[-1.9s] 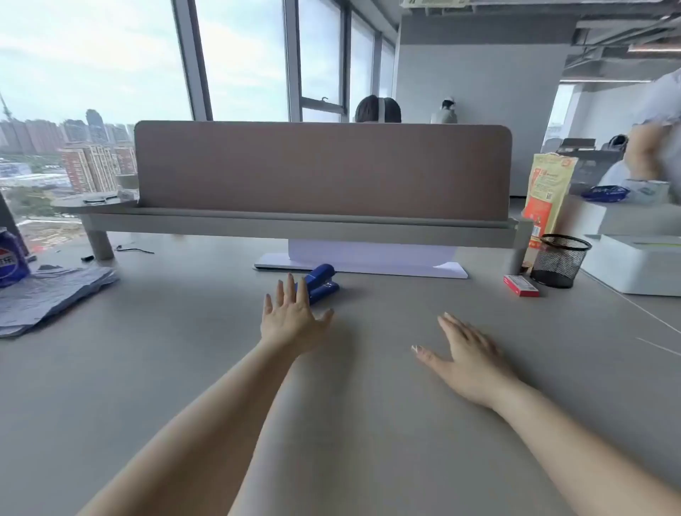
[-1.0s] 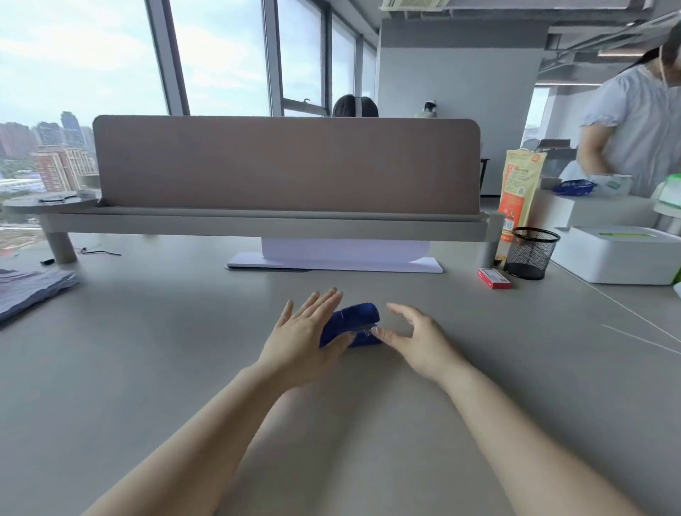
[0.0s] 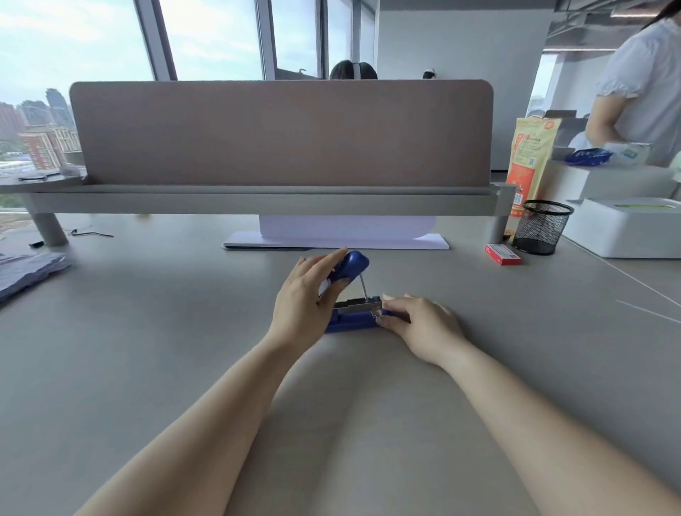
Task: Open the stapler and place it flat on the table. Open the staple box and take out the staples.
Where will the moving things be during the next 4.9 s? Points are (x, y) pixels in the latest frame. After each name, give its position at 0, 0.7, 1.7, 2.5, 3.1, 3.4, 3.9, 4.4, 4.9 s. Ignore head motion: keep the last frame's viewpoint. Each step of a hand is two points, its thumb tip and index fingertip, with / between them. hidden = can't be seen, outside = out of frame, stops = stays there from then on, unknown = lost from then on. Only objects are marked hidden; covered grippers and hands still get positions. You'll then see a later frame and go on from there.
blue stapler: (350, 303) (311, 312) stops
red and white staple box: (502, 253) (502, 253) (502, 253) (506, 250) (558, 335) (562, 334) (556, 340) (553, 342) (549, 350)
left hand: (345, 277)/(346, 250) (269, 309)/(235, 299) (452, 328)/(441, 287) (496, 317)/(470, 283) (512, 335)/(488, 304) (551, 352)/(523, 303) (552, 356)/(530, 303) (532, 346)/(518, 304) (538, 348)/(533, 318)
right hand: (375, 313)/(374, 303) (380, 311)/(380, 302) (510, 328)/(515, 304) (494, 263)/(504, 249) (563, 358)/(552, 335) (557, 343)/(571, 327) (560, 348)/(569, 323) (551, 360)/(559, 325) (563, 367)/(564, 333)

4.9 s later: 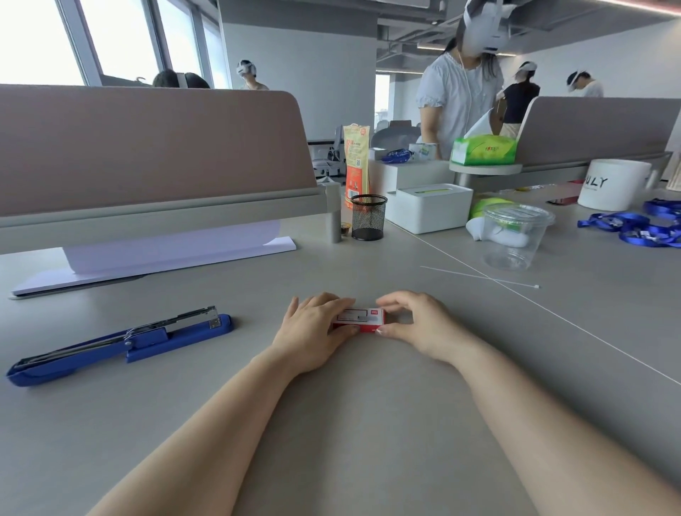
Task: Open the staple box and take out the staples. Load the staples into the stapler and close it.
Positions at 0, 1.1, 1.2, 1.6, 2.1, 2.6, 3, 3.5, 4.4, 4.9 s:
red and white staple box: (360, 319) (351, 312) (351, 312) (352, 312) (345, 309) stops
silver strip of staples: hidden hidden hidden hidden (396, 319) (395, 324) hidden hidden (227, 305) (191, 303)
left hand: (355, 320)/(353, 295) (350, 324)/(347, 295) (351, 323)/(346, 295) (351, 322)/(346, 295) (344, 314)/(334, 293) (341, 313)/(337, 298) (340, 314)/(338, 301) (341, 314)/(334, 291) (139, 351)/(123, 315) (133, 340)/(137, 319)
right hand: (376, 330)/(376, 302) (385, 306)/(380, 297) (384, 306)/(380, 297) (384, 307)/(383, 297) (401, 307)/(405, 319) (405, 304)/(386, 299) (377, 311)/(364, 303) (373, 324)/(374, 295) (222, 315)/(230, 298) (189, 312)/(186, 287)

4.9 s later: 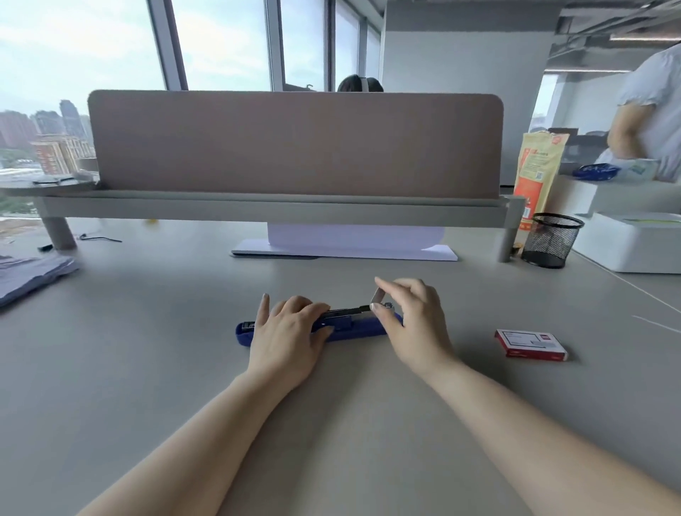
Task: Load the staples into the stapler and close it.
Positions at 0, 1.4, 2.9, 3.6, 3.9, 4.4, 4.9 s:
silver strip of staples: (378, 296) (378, 311) hidden hidden hidden hidden hidden
left hand: (329, 317)/(331, 298) (330, 321)/(333, 306) (324, 325)/(328, 309) (334, 331)/(330, 310) (339, 334)/(335, 313) (341, 320)/(337, 295) (332, 335)/(334, 318)
right hand: (376, 304)/(375, 280) (372, 313)/(375, 294) (376, 322)/(380, 321) (365, 319)/(396, 315) (369, 316)/(397, 311) (371, 315)/(398, 316) (384, 311)/(379, 306)

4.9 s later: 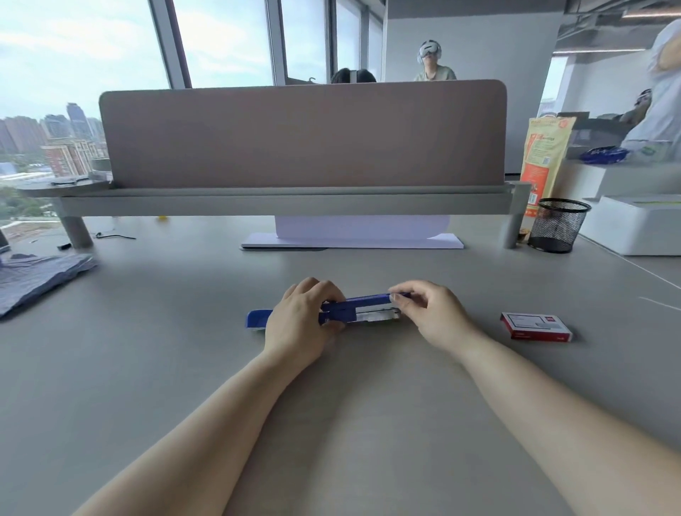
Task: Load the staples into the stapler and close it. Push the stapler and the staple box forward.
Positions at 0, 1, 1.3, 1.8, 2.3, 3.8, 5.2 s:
blue stapler: (329, 312) (332, 305) (328, 307) (321, 308) (331, 312) (337, 313) (390, 306)
silver strip of staples: hidden (378, 325) (378, 325) (375, 328) (391, 285) hidden hidden
left hand: (341, 320)/(343, 304) (342, 314)/(335, 283) (332, 305)/(329, 291) (328, 302)/(323, 290) (338, 306)/(335, 294) (337, 304)/(339, 294) (378, 306)/(368, 273)
right hand: (391, 297)/(386, 292) (400, 276)/(418, 308) (409, 281)/(407, 291) (376, 321)/(374, 319) (400, 285)/(388, 278) (386, 302)/(382, 288) (450, 291)/(448, 319)

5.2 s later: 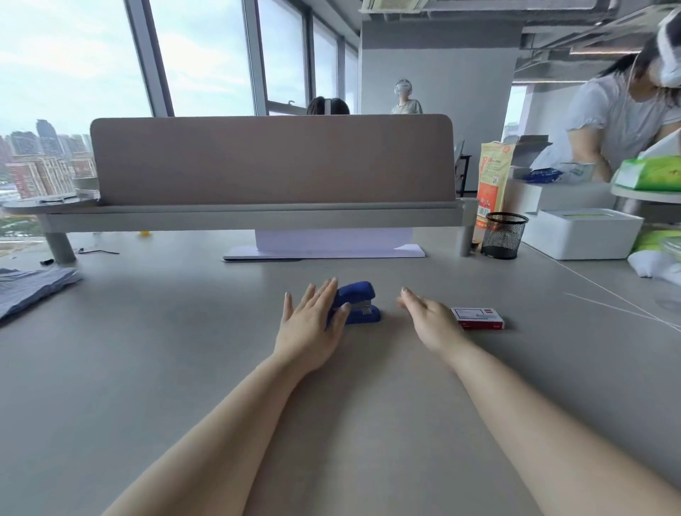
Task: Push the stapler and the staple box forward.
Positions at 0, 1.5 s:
left hand: (343, 303)/(335, 276) (369, 322)/(342, 282)
right hand: (403, 289)/(405, 314) (458, 316)/(494, 310)

